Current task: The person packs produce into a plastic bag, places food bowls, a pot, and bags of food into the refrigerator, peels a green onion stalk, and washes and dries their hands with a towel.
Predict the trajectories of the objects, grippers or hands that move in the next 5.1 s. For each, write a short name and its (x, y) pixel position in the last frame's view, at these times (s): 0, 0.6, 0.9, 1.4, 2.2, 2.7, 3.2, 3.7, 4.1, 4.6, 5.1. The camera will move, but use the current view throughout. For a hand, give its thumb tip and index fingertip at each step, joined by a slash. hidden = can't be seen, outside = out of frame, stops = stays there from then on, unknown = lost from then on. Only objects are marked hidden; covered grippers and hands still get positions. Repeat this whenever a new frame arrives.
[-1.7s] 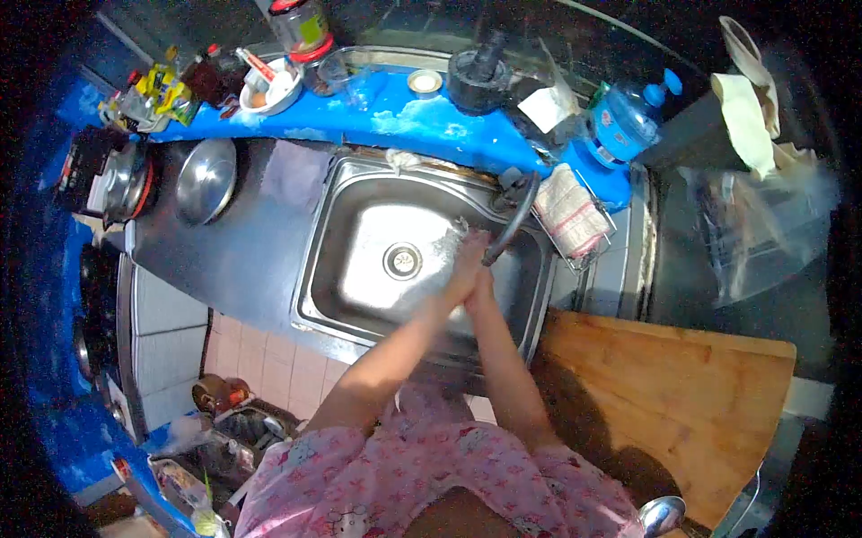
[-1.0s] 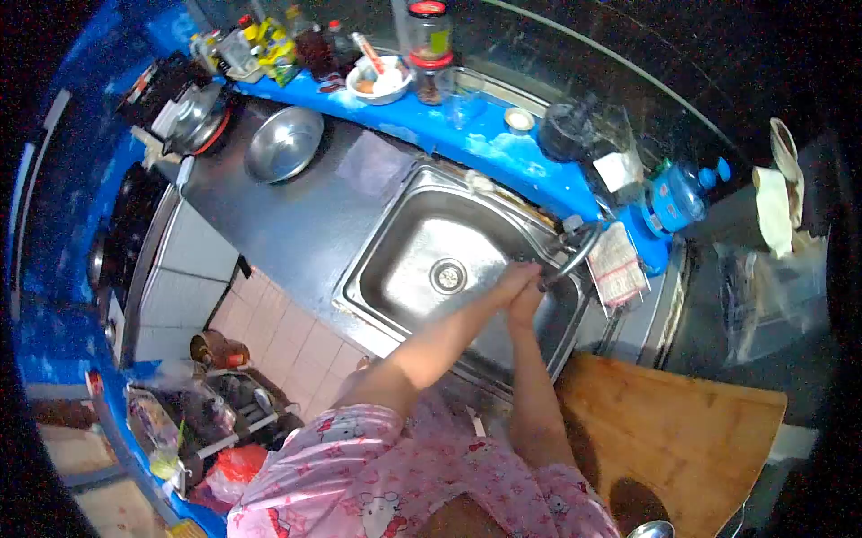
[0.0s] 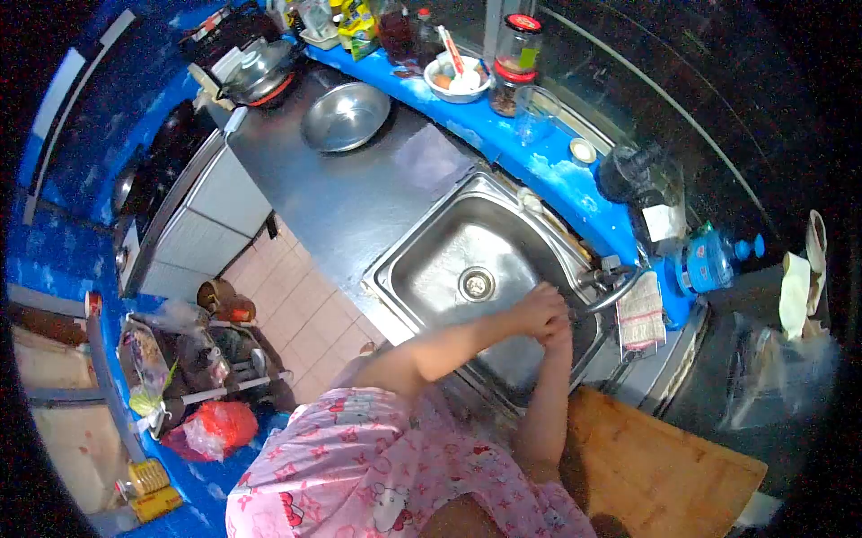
left hand: (565, 323)/(566, 309) (575, 317)/(574, 289) (546, 321)/(552, 297) (512, 329)/(517, 292) (329, 314)/(330, 304) (156, 361)/(164, 359) (146, 359)/(149, 360) (146, 396)/(151, 396) (170, 421)/(167, 433) (164, 424)/(163, 433) (135, 405)/(130, 408)
right hand: (543, 297)/(548, 288) (596, 299)/(589, 295) (601, 283)/(596, 280) (527, 308)/(516, 307) (380, 275)/(392, 266) (155, 356)/(163, 356) (147, 314)/(151, 313) (134, 320)/(137, 318) (115, 355)/(111, 360) (126, 386)/(125, 386) (122, 382)/(122, 384)

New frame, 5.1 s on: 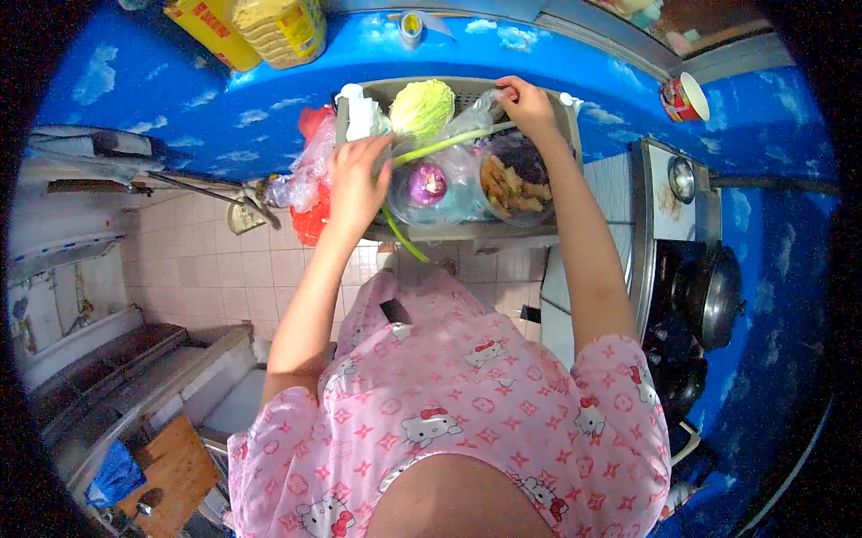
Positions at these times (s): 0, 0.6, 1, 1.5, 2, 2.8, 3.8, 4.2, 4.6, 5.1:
green onion stalk: (423, 151) (423, 151) (417, 155) (408, 178) (423, 169) (427, 216) (322, 198) (306, 205) (295, 233) (324, 194)
green onion outer peel: hidden hidden hidden hidden hidden (504, 169) (441, 233) hidden hidden hidden
left hand: (385, 166)/(389, 139) (365, 145)/(361, 137) (365, 189)/(364, 181) (394, 184)/(393, 169) (412, 185)/(415, 169) (398, 288)/(396, 269) (365, 225)/(361, 209) (385, 247)/(383, 237) (351, 273)/(359, 268) (391, 257)/(385, 257)
right hand: (501, 97)/(500, 86) (519, 112)/(519, 105) (409, 170)/(401, 158) (418, 176)/(410, 168) (442, 157)/(433, 155) (548, 150)/(543, 142) (440, 264)/(438, 235) (408, 273)/(418, 258) (378, 302)/(393, 313) (411, 286)/(428, 279)

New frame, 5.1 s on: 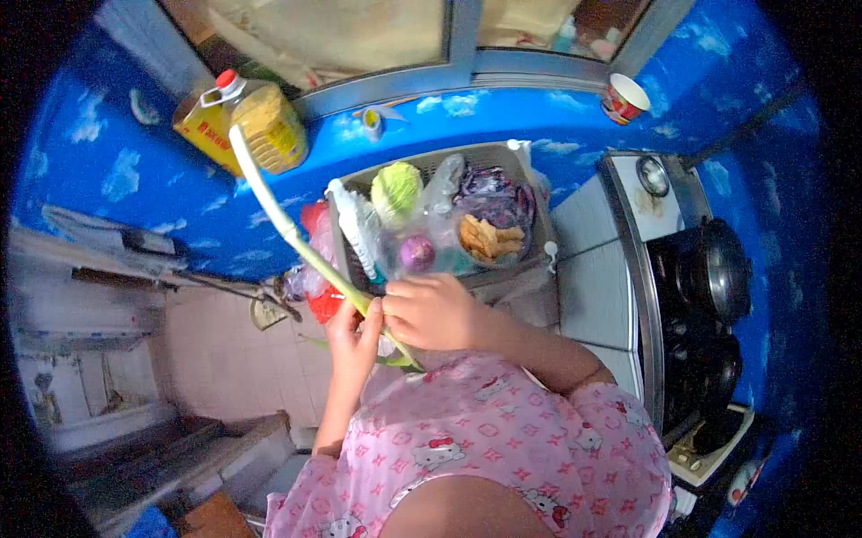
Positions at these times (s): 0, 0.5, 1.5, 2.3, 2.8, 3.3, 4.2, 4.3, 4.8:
green onion stalk: (326, 270) (363, 254) (329, 258) (442, 212) (440, 227) stops
green onion outer peel: hidden hidden (627, 190) (621, 265) (445, 257) (247, 320) (293, 273) (293, 273) hidden
left hand: (374, 302)/(371, 304) (409, 299)/(404, 282) (308, 289)/(312, 274) (461, 230)/(461, 210) (419, 291)/(422, 273) (249, 332)/(242, 327) (283, 308)/(276, 305) (281, 320)/(272, 315) (183, 379)/(190, 353)
right hand: (391, 319)/(402, 311) (424, 301)/(425, 300) (677, 198)/(668, 197) (646, 271)/(633, 259) (467, 266)/(455, 247) (318, 303)/(303, 284) (250, 295)/(249, 286) (250, 295)/(249, 284) (185, 300)/(180, 331)

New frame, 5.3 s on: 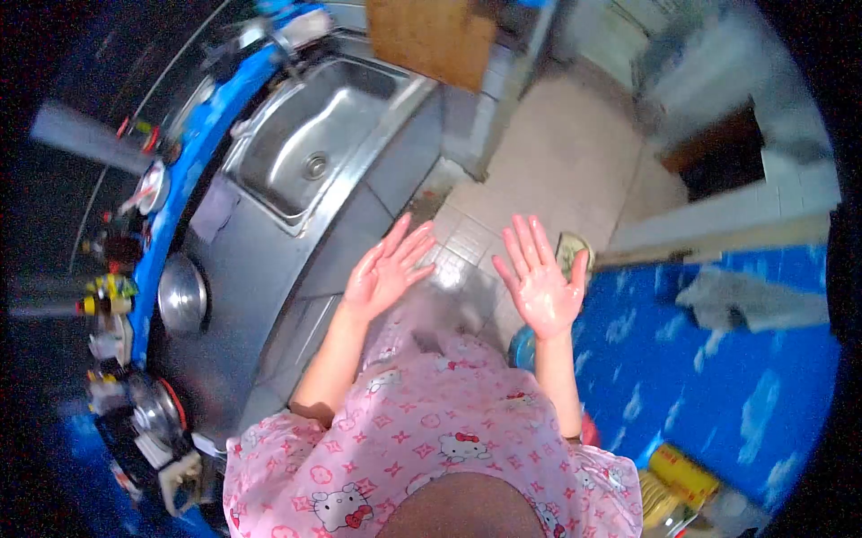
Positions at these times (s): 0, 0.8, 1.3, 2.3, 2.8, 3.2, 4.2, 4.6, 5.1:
left hand: (381, 240)/(405, 214) (205, 191)/(221, 177) (296, 71)/(290, 68) (276, 74)/(287, 70) (299, 44)/(299, 53) (289, 58)/(299, 59) (273, 73)/(287, 71) (296, 55)/(297, 64) (292, 79)/(288, 76)
right hand: (583, 246)/(527, 216) (301, 57)/(304, 56) (302, 64)/(302, 67) (276, 71)/(272, 67) (308, 76)/(306, 84) (303, 76)/(299, 84) (287, 75)/(279, 71) (291, 72)/(298, 74) (289, 83)/(289, 83)

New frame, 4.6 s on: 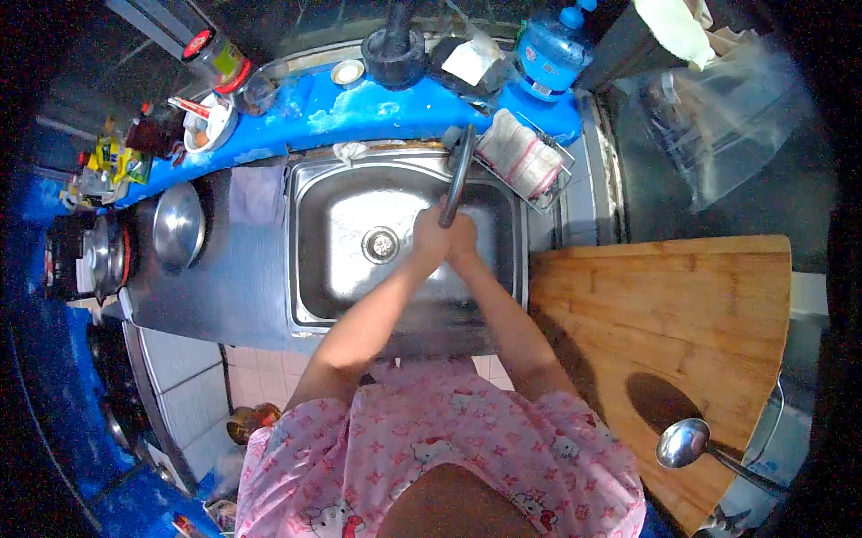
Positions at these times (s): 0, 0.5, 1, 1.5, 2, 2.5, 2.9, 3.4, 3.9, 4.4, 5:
blue hand towel: (644, 529) (644, 529) (644, 529) (644, 529) (644, 529) (644, 529) (644, 529) (644, 529) outside outside outside
left hand: (455, 213)/(447, 219) (418, 239)/(420, 226) (408, 251)/(402, 249) (387, 288)/(382, 266) (376, 280)/(378, 279) (321, 305)/(335, 316) (332, 405)/(341, 405) (493, 471)/(512, 463) outside outside outside
right hand: (431, 219)/(439, 220) (420, 217)/(424, 209) (477, 163)/(476, 162) (413, 260)/(411, 265) (391, 313)/(387, 308) (349, 396)/(335, 373) (333, 424)/(345, 399) (522, 480)/(537, 478) outside outside outside

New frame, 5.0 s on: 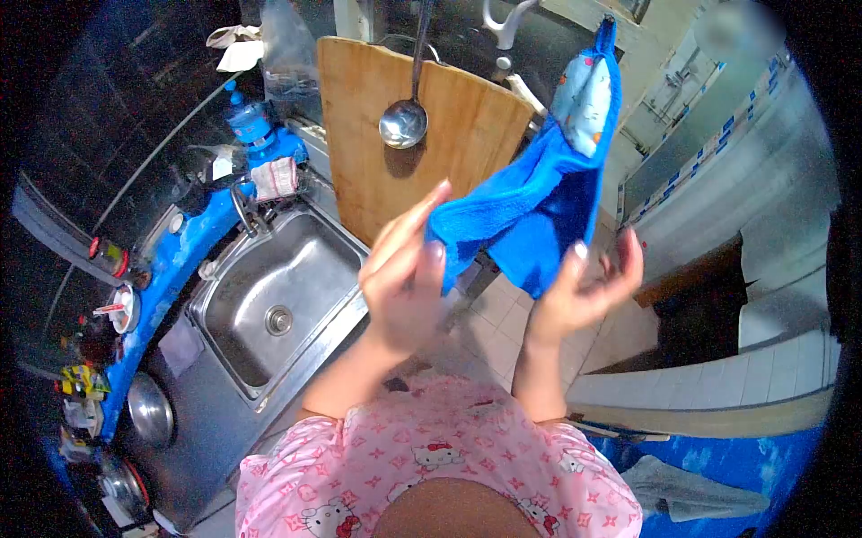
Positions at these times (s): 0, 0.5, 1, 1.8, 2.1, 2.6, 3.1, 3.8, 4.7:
blue hand towel: (541, 195) (535, 189) (568, 185) (528, 176) (547, 188) (542, 179) (520, 165) (562, 182) (539, 173)
left hand: (450, 248)/(458, 217) (524, 190)/(563, 152) (525, 253)/(518, 211) (503, 179)/(501, 196) (495, 176)/(503, 172) (505, 191)/(483, 168) (542, 176)/(538, 116) (542, 250)/(511, 190) (522, 216)/(518, 197)
right hand: (575, 245)/(614, 224) (516, 231)/(498, 202) (513, 216)/(528, 184) (515, 214)/(520, 174) (524, 220)/(522, 186) (529, 210)/(509, 188) (562, 181)/(546, 121) (558, 221)/(531, 181) (496, 185)/(401, 208)

